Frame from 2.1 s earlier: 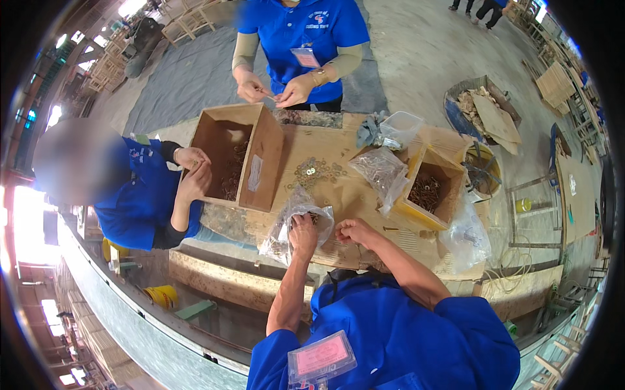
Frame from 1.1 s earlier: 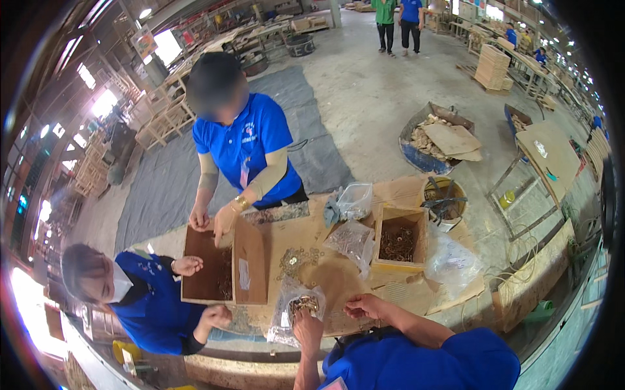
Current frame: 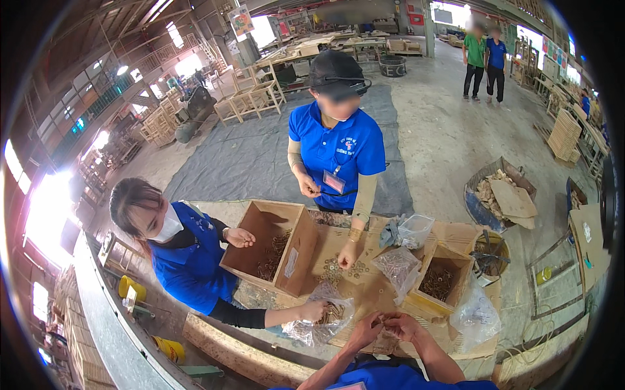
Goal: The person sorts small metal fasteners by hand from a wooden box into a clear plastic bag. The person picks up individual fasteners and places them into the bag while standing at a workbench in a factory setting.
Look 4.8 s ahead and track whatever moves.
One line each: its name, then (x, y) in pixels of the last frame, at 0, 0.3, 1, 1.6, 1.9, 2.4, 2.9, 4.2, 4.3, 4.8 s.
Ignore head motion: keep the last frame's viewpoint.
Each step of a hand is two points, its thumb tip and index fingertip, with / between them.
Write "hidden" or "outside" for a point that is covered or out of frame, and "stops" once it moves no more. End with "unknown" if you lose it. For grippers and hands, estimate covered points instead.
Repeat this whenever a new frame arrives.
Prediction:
clear plastic bag of brass bolts: (322, 316) (322, 316) (322, 316) (322, 316) (322, 316) (322, 312) (320, 313) (307, 313) stops
brass bolt with washer: (380, 323) (379, 321) (365, 323) (273, 242) hidden hidden hidden hidden hidden hidden
left hand: (382, 325)/(382, 312) (377, 315)/(381, 310) (364, 324)/(370, 328) (275, 246)/(274, 240) (269, 252)/(267, 246) (340, 314)/(338, 314) (327, 310)/(318, 301) (346, 265)/(330, 257) (360, 272)/(347, 261) (362, 277)/(361, 266)
right hand: (387, 319)/(385, 316) (383, 318)/(378, 318) (369, 323)/(369, 321) (381, 318)/(378, 317) (386, 322)/(382, 319) (386, 320)/(380, 317) (392, 321)/(388, 318) (412, 322)/(407, 321) (409, 320)/(405, 319) (400, 323)/(395, 321)

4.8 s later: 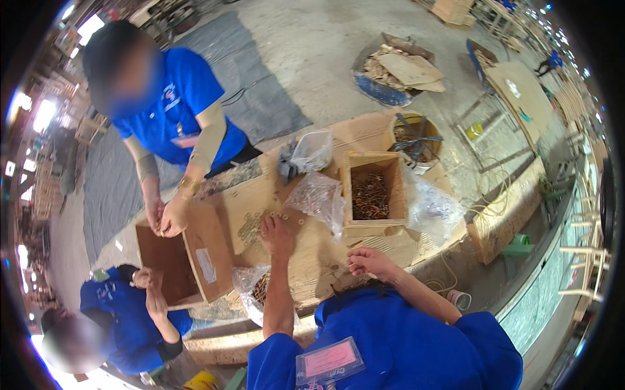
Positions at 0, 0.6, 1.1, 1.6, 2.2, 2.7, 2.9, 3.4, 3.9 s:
small bunch of brass bolts: hidden hidden hidden hidden hidden hidden hidden (321, 249) (338, 251)
left hand: (284, 226)/(277, 215) (282, 227)/(285, 213) (288, 228)/(284, 216) (318, 243)/(314, 240) (327, 251)/(326, 246) (325, 241)/(326, 237) (322, 238)/(323, 235) (317, 250)/(315, 247) (338, 250)/(338, 242)
right hand: (352, 257)/(347, 256) (355, 242)/(354, 250) (360, 249)/(368, 256) (351, 239)/(346, 247) (314, 257)/(312, 259) (314, 257)/(311, 262) (318, 254)/(317, 260) (339, 243)/(333, 245) (350, 241)/(346, 241)

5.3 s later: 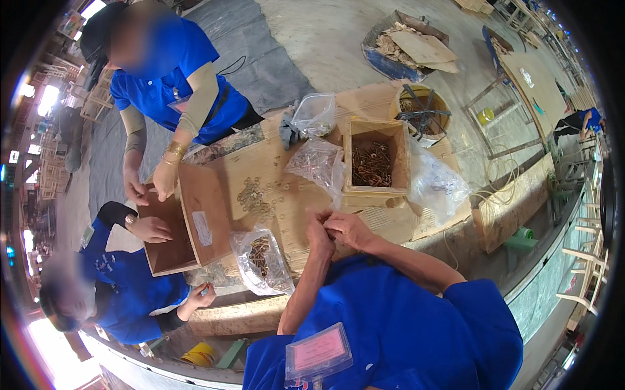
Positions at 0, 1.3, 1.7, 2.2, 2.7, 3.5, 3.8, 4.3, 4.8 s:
clear plastic bag of brass bolts: (261, 260) (258, 258) (263, 259) (255, 245) (256, 254) (259, 268) stops
small bunch of brass bolts: (323, 221) hidden hidden hidden hidden (324, 221) (295, 231) (291, 238) (287, 246)
left hand: (308, 209)/(330, 210) (264, 265)/(261, 260) (267, 244)/(267, 238) (278, 246)/(278, 243) (331, 212)/(329, 207) (314, 218)/(323, 211) (294, 224)/(302, 224) (285, 219)/(278, 217) (289, 249)/(292, 241)
right hand: (329, 232)/(325, 227) (281, 190)/(285, 186) (290, 220)/(289, 225) (307, 226)/(308, 232) (328, 204)/(325, 205) (322, 234)/(319, 232) (320, 223)/(312, 223) (325, 228)/(319, 230) (307, 225)/(303, 234)

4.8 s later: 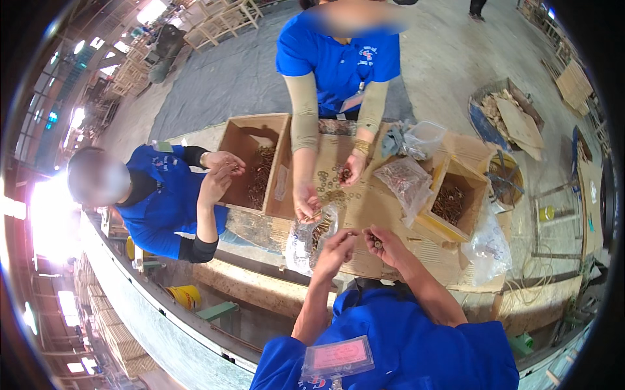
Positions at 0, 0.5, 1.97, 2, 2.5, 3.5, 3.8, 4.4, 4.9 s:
clear plastic bag of brass bolts: (311, 242) (311, 242) (311, 240) (315, 236) (320, 218) (319, 234) stops
left hand: (353, 238)/(359, 233) (322, 211)/(330, 205) (327, 227)/(325, 214) (329, 226)/(326, 212) (340, 228)/(337, 220) (360, 240)/(359, 232) (378, 246)/(379, 238) (395, 238)/(398, 233) (395, 237)/(398, 232)
right hand: (374, 227)/(366, 233) (369, 228)/(362, 234) (369, 252)/(363, 250) (368, 251)/(363, 248) (380, 241)/(373, 237) (378, 242)/(374, 244) (385, 236)/(380, 237) (391, 237)/(388, 234) (394, 233)/(392, 232)

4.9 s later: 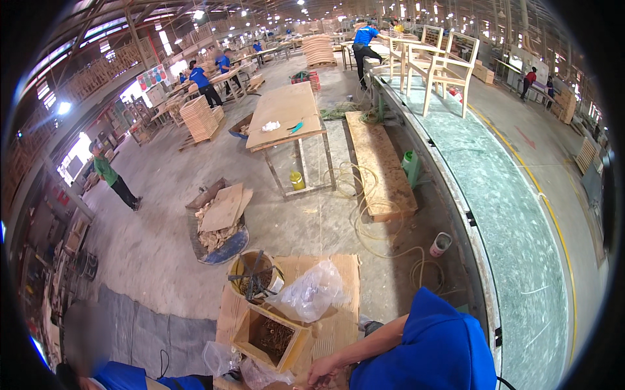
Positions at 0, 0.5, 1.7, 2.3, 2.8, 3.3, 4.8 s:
small bunch of brass bolts: hidden hidden (309, 385) outside outside (302, 381) (292, 389)
left hand: (309, 383)/(305, 379) (304, 383)/(302, 377) (299, 387)/(307, 384) outside outside (307, 382)/(307, 381) outside/(305, 388)
right hand: (306, 382)/(306, 383) (308, 377)/(307, 378) (301, 379)/(301, 383) (306, 388)/(310, 389) (297, 378)/(300, 379) (298, 374)/(296, 374) (304, 389)/(302, 389)

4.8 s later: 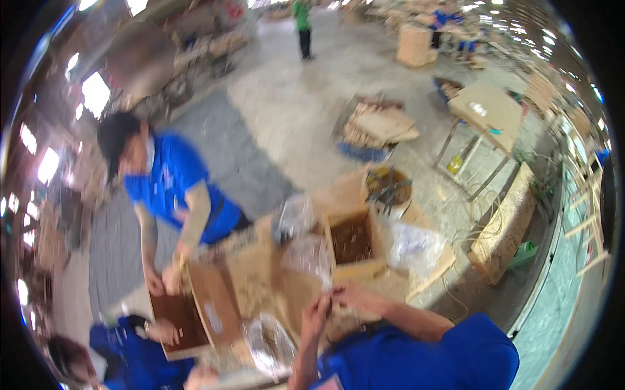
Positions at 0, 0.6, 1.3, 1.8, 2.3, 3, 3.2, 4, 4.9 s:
clear plastic bag of brass bolts: (270, 344) (270, 344) (270, 344) (270, 344) (270, 344) (266, 340) (270, 337) (269, 332) (278, 325)
handful of metal washers: hidden hidden (284, 317) (282, 319) (302, 318) (327, 316) hidden hidden hidden
small bunch of brass bolts: (328, 294) (291, 327) (235, 312) (241, 318) (188, 300) hidden hidden hidden hidden
left hand: (328, 294)/(335, 303) (299, 322)/(300, 322) (227, 313)/(228, 307) (242, 313)/(244, 308) (189, 295)/(192, 293) (280, 332)/(276, 333) (281, 324)/(277, 326) (266, 328)/(262, 329) (327, 310)/(325, 309)
right hand: (330, 302)/(326, 300) (297, 296)/(301, 300) (266, 306)/(264, 313) (267, 310)/(269, 319) (314, 290)/(313, 296) (313, 307)/(310, 310) (317, 313)/(313, 318) (312, 308)/(308, 310) (323, 301)/(319, 302)

